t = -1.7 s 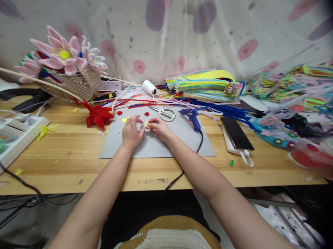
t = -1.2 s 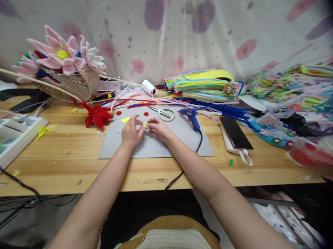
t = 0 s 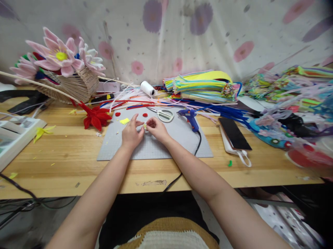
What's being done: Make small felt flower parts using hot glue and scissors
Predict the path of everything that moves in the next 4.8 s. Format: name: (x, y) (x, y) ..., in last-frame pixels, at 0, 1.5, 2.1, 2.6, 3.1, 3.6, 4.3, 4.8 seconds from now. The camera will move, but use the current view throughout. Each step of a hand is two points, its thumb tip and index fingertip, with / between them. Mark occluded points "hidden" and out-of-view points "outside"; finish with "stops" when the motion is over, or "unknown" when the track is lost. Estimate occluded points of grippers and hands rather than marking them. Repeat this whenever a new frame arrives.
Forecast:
left hand: (143, 128)/(139, 114) (144, 127)/(136, 114) (137, 122)/(132, 116) (144, 123)/(140, 118) (151, 127)/(146, 122) (150, 128)/(146, 122) (145, 124)/(142, 119) (149, 125)/(146, 120)
right hand: (145, 126)/(147, 124) (145, 124)/(148, 120) (149, 120)/(157, 118) (147, 123)/(152, 120) stops

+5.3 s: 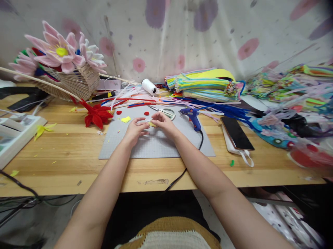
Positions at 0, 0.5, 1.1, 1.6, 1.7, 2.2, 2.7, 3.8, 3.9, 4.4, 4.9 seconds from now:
small yellow felt piece: (151, 124) (151, 123) (151, 122) (150, 120) (151, 121) (152, 118) (153, 120) (150, 121) stops
left hand: (151, 124)/(146, 119) (150, 123)/(146, 117) (151, 123)/(142, 119) (149, 121)/(142, 118) (150, 121)/(143, 118) (152, 119)/(148, 115) (153, 121)/(145, 116) (150, 120)/(148, 114) (151, 120)/(148, 113) (151, 121)/(143, 113) (150, 121)/(145, 115)
right hand: (150, 122)/(153, 118) (149, 124)/(152, 118) (150, 123)/(153, 118) (147, 124)/(152, 116) (149, 124)/(153, 116) (150, 121)/(157, 114) (154, 119)/(161, 114) (149, 124)/(155, 118) (149, 124)/(156, 117) (150, 120)/(157, 116) (151, 118)/(159, 115)

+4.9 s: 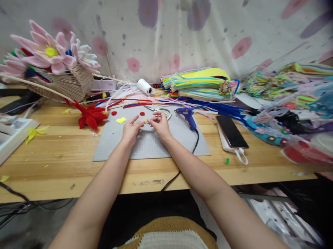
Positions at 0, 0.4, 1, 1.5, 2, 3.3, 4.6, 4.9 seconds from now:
blue hot glue gun: (187, 114) (187, 114) (187, 114) (187, 114) (187, 114) (187, 114) hidden (188, 107)
left hand: (146, 122)/(140, 115) (145, 122)/(137, 120) (144, 121)/(137, 121) (145, 122)/(136, 121) (146, 120)/(139, 118) (145, 120)/(136, 120) (143, 121)/(132, 120) (144, 122)/(133, 120)
right hand: (146, 119)/(154, 115) (146, 120)/(153, 116) (146, 121)/(150, 116) (144, 126)/(148, 118) stops

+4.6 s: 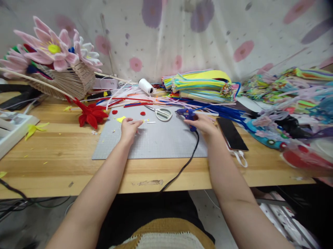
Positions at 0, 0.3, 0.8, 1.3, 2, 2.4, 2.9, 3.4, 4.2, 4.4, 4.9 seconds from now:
small yellow felt piece: (144, 121) (145, 122) (145, 122) (146, 123) (147, 124) (147, 124) (147, 124) (147, 123) (148, 121) (148, 122) (150, 123)
blue hot glue gun: hidden (190, 108) (167, 122) (166, 123) (166, 122) (167, 121) (177, 115) (192, 110) (187, 114) stops
left hand: (143, 121)/(133, 119) (144, 122)/(134, 120) (144, 122)/(134, 120) (146, 123)/(136, 121) (147, 124)/(137, 121) (148, 124)/(138, 121) (148, 124)/(137, 121) (147, 124)/(136, 120) (148, 121)/(137, 120) (149, 122)/(139, 121) (139, 117)/(133, 115)

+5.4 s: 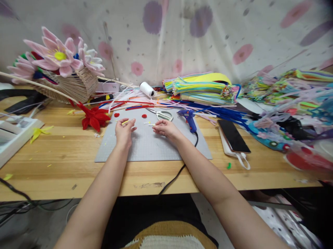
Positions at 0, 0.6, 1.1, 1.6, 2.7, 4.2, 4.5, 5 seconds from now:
left hand: (136, 119)/(128, 119) (150, 124)/(145, 122) (148, 125)/(145, 121) (148, 127)/(143, 121) (136, 122)/(134, 117) (143, 125)/(145, 126) (145, 126)/(145, 123) (151, 128)/(153, 127)

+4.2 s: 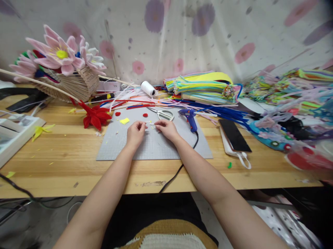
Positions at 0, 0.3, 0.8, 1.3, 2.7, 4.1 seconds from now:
small yellow felt piece: (151, 124) (150, 124) (153, 125) (151, 126) (159, 126) (158, 130)
left hand: (144, 123)/(147, 125) (146, 125)/(146, 122) (152, 127)/(154, 126) (146, 126)/(148, 127) (160, 125)/(157, 126) (158, 130)/(154, 127)
right hand: (156, 126)/(154, 125) (156, 126)/(156, 123) (153, 127)/(156, 123) (152, 128)/(155, 125) (158, 126)/(161, 129) (164, 115)/(165, 121)

